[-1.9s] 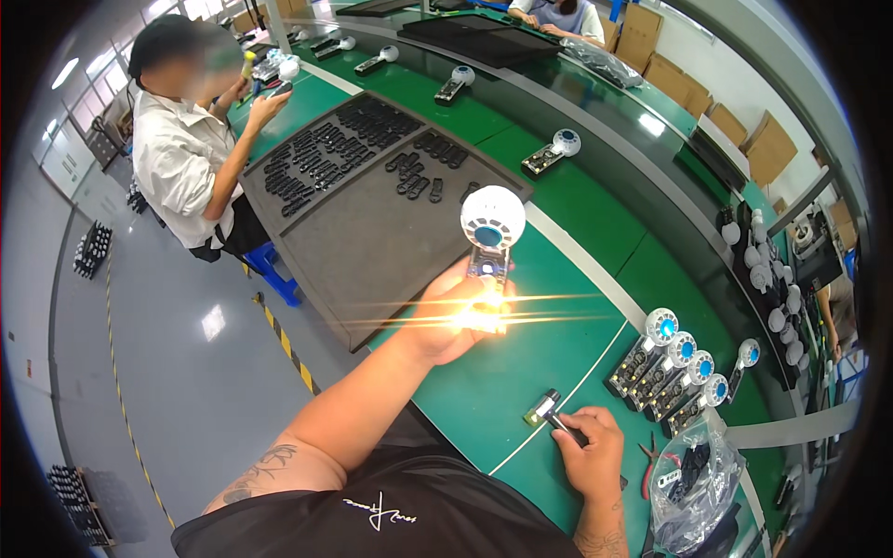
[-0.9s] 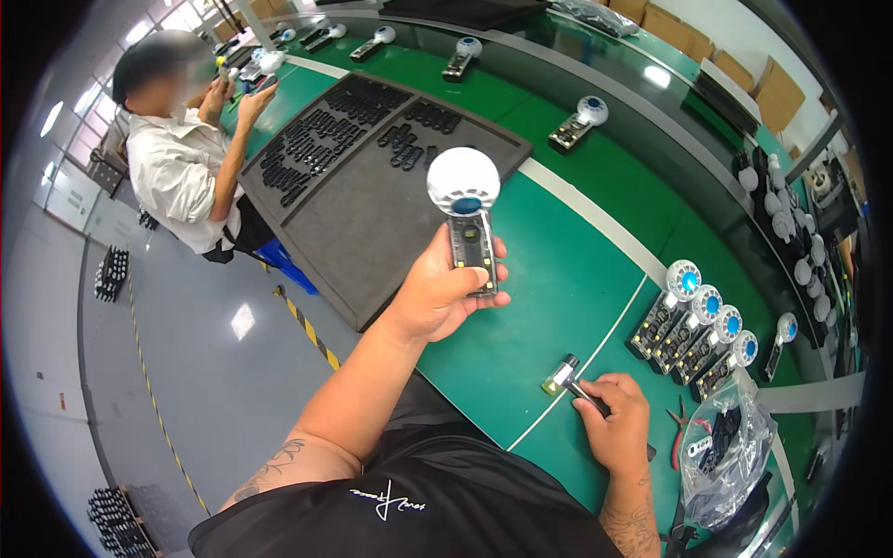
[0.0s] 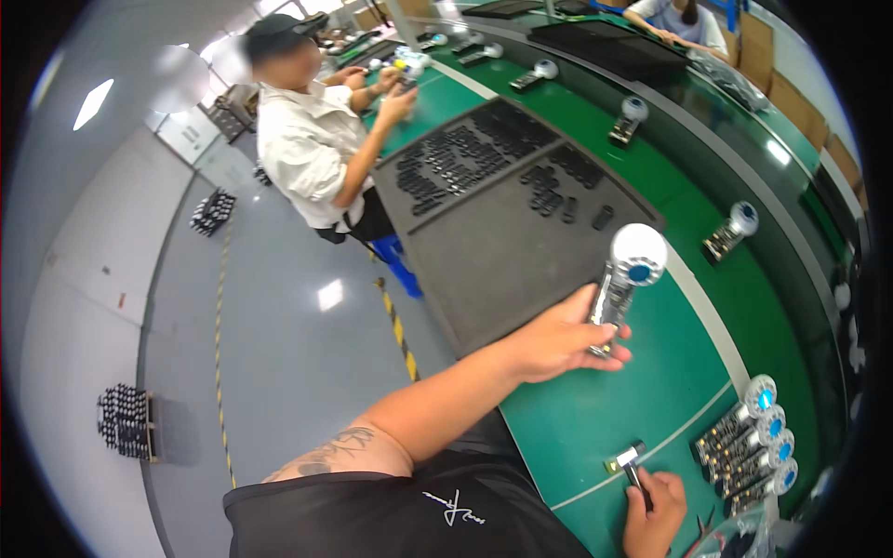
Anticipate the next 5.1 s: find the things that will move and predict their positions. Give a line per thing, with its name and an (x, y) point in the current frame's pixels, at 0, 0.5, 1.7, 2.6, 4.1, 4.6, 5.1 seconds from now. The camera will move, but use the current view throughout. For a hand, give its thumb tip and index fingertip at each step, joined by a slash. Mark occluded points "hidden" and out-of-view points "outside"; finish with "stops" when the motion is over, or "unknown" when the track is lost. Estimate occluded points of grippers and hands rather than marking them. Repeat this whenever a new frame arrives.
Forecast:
small mallet with yellow tip and black handle: (633, 474) (627, 464) (641, 485) (630, 470) (651, 503) stops
handheld fan with white round head: (624, 283) (693, 226) (782, 351) stops
handheld fan with white round head: (731, 230) (731, 230) (741, 296) (540, 168) (404, 367) (477, 397) (520, 444)
small black plastic button cover: hidden hidden hidden hidden (578, 385) (593, 471) (587, 463)
left hand: (610, 332)/(620, 300) (658, 277)/(659, 275) (676, 285)/(689, 261) (522, 204)/(513, 184) (411, 390)/(430, 341) (470, 400)/(510, 346) (514, 439)/(549, 379)
right hand: (632, 490)/(641, 473) (624, 480)/(632, 463) (605, 465)/(611, 452) (625, 470)/(633, 460) (587, 395)/(593, 388) (575, 483)/(583, 469) (590, 470)/(597, 447)

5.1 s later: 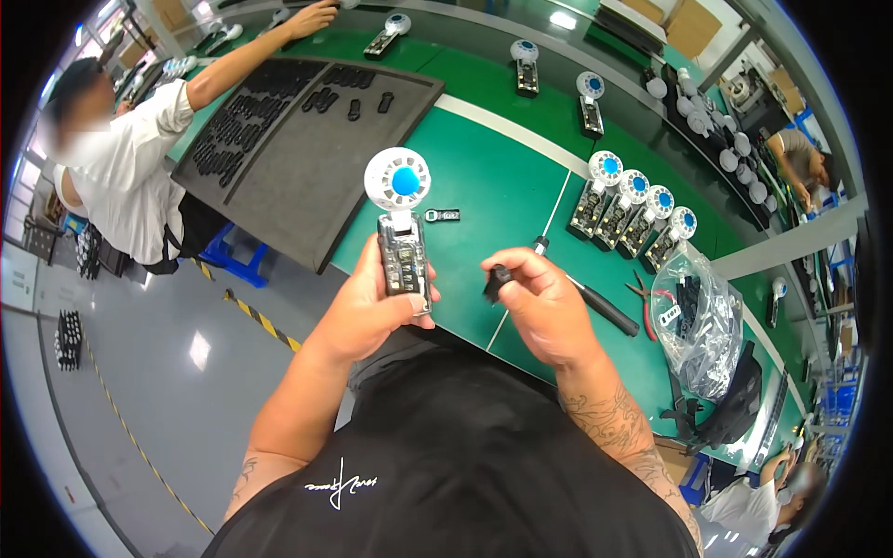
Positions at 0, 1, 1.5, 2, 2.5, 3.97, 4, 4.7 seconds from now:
small mallet with yellow tip and black handle: (589, 296) (589, 296) (562, 274) (498, 189) (549, 196) (527, 249) (525, 248) (524, 256)
handheld fan with white round head: (402, 230) (442, 137) (422, 146) (448, 143) (439, 135) (427, 141) (422, 140) (357, 87)
small black plastic button cover: (495, 282) (449, 201) (426, 203) (435, 196) (443, 189) hidden hidden hidden
left hand: (417, 300)/(416, 239) (445, 232)/(434, 162) (433, 233)/(436, 179) (452, 236)/(456, 180) (444, 232)/(450, 170) (429, 195)/(437, 173) (430, 194)/(437, 172) (372, 154)/(376, 132)
right hand: (503, 285)/(494, 263) (452, 223)/(454, 199) (558, 285)/(562, 261) (506, 232)/(494, 192) (504, 222)/(484, 183) (518, 262)/(518, 245) stops

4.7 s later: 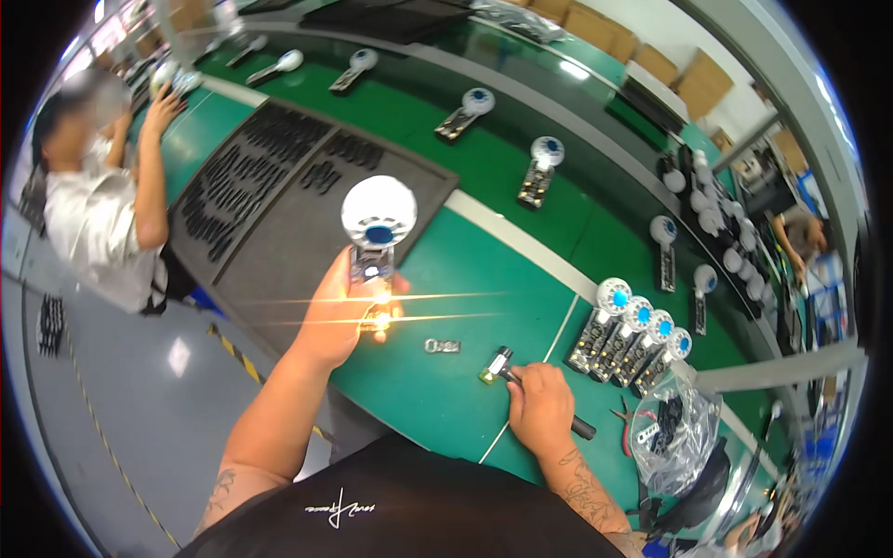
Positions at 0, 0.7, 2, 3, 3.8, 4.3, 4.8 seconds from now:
small mallet with yellow tip and black handle: (522, 385) (546, 389) (537, 385) hidden (545, 409) stops
handheld fan with white round head: (374, 255) (598, 304) (636, 275) stops
handheld fan with white round head: (540, 172) (540, 172) (590, 200) (348, 346) (445, 342) (378, 324) (417, 293)
small black plastic button cover: (442, 345) (442, 345) hidden (440, 343) (428, 421) (462, 368) (442, 350)
left hand: (380, 288)/(385, 253) (422, 258)/(427, 251) (594, 227)/(573, 204) (360, 406)/(353, 361) (412, 396)/(425, 363) (373, 387)/(388, 332) (409, 369)/(417, 310)
right hand: (514, 386)/(517, 371) (499, 381)/(503, 363) (499, 389)/(502, 368) (445, 358)/(441, 338) (440, 413)/(432, 395) (471, 376)/(464, 341) (445, 361)/(449, 323)

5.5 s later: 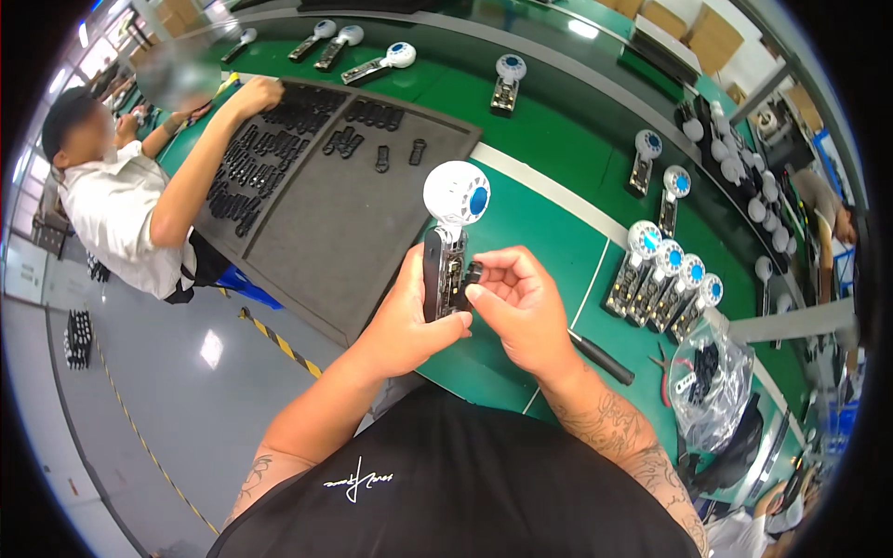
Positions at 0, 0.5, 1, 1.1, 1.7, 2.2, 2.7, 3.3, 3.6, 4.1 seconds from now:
small mallet with yellow tip and black handle: (589, 349) (589, 349) (592, 309) (628, 396) (468, 293) (568, 365) (476, 281) (535, 301) stops
handheld fan with white round head: (449, 240) (449, 245) (421, 236) (422, 233) (404, 234) (407, 230) (416, 246) (429, 238) (437, 239) (453, 235)
small black plastic button cover: (469, 283) (449, 275) (435, 281) (437, 280) (434, 278) (431, 277) hidden hidden hidden hidden
left hand: (460, 322)/(458, 255) (448, 315)/(452, 257) (436, 316)/(447, 260) (440, 315)/(452, 257) (428, 318)/(437, 264) (423, 327)/(435, 251) (429, 304)/(439, 260) (429, 296)/(451, 267) (434, 292)/(458, 263) (442, 286)/(457, 262)
right hand: (474, 297)/(477, 263) (492, 308)/(497, 278) (545, 336)/(550, 307) (562, 358)/(580, 329) (479, 317)/(466, 286) (493, 334)/(475, 289) (494, 303)/(477, 267) (531, 307)/(529, 287) stops

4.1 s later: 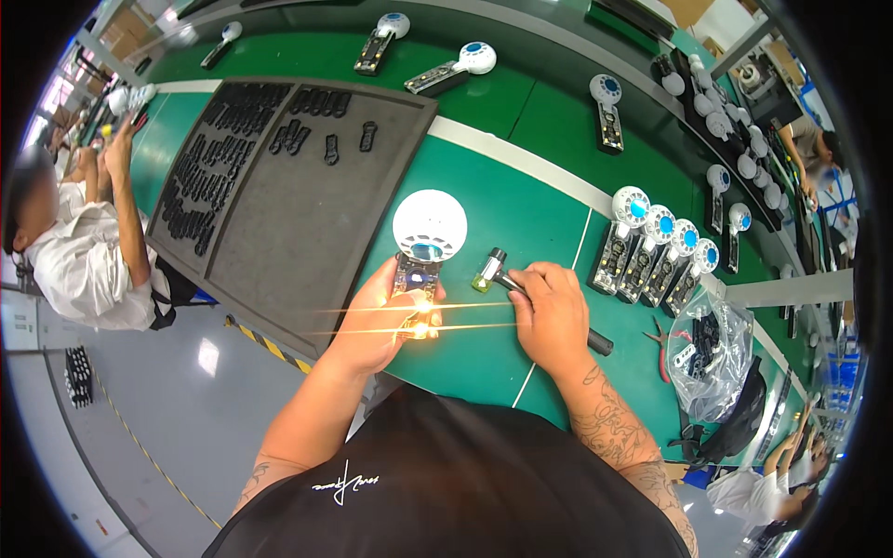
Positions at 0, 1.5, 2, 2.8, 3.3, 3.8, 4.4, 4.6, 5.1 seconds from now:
small mallet with yellow tip and black handle: (525, 292) (601, 350) (530, 300) (551, 314) (551, 314) (541, 300) (485, 298) (467, 274) (600, 368)
handheld fan with white round head: (424, 262) (662, 147) stops
handheld fan with white round head: (607, 112) (460, 241) (385, 117) (450, 256) (489, 250) (474, 239) (418, 225) (414, 217) (401, 209)
small black plastic button cover: (367, 137) (367, 137) (419, 187) (499, 271) (467, 272) (444, 261) (431, 267) stops
left hand: (419, 298)/(432, 265) (486, 286)/(492, 236) (364, 145)/(348, 132) (459, 322)/(478, 266) (480, 328)/(483, 253) (464, 320)/(481, 255) (424, 305)/(437, 247) (414, 306)/(430, 249) (390, 323)/(416, 233)
right hand: (519, 297)/(517, 274) (483, 319)/(488, 264) (526, 310)/(530, 282) (524, 308)/(530, 268) (494, 311)/(497, 281) (536, 304)/(540, 270) (505, 318)/(491, 282) (492, 306)/(472, 259) (511, 332)/(479, 279)

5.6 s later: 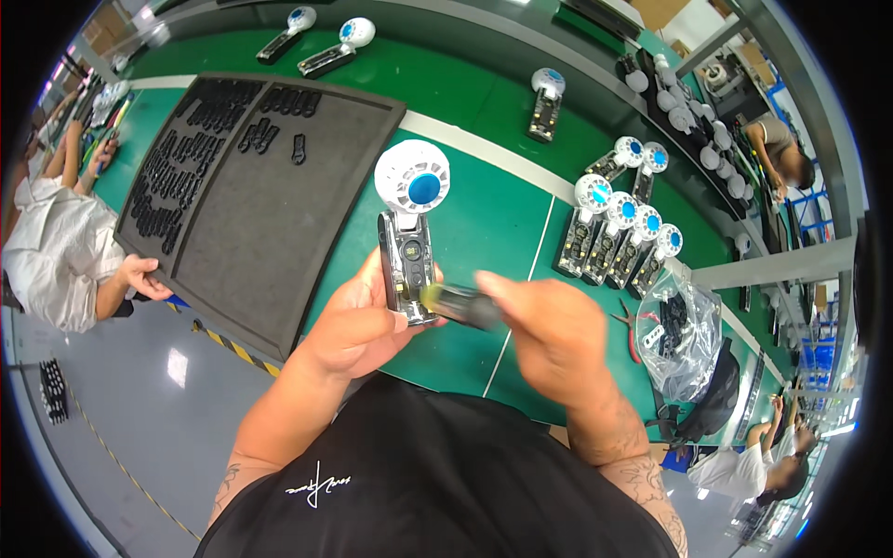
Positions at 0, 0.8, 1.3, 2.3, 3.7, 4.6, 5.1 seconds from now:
small mallet with yellow tip and black handle: (488, 307) (495, 288) (508, 304) (550, 345) stops
handheld fan with white round head: (410, 227) (391, 239) (423, 233) (548, 86) (616, 82) stops
handheld fan with white round head: (614, 160) (614, 160) (614, 160) (614, 160) (585, 154) (487, 288) (415, 214)
small black plastic button cover: (299, 148) (299, 148) (299, 148) (299, 148) (506, 245) (493, 355) (505, 300)
left hand: (404, 322)/(427, 234) (392, 282)/(415, 240) (388, 279)/(420, 239) (504, 125)/(517, 137) (484, 264)/(495, 246) (472, 347)/(502, 318) (418, 292)/(420, 215)
right hand: (516, 316)/(495, 278) (499, 305)/(488, 276) (483, 305)/(481, 285) (533, 300)/(534, 276) (613, 222)/(631, 184) (506, 346)/(478, 336) (515, 315)/(505, 278)

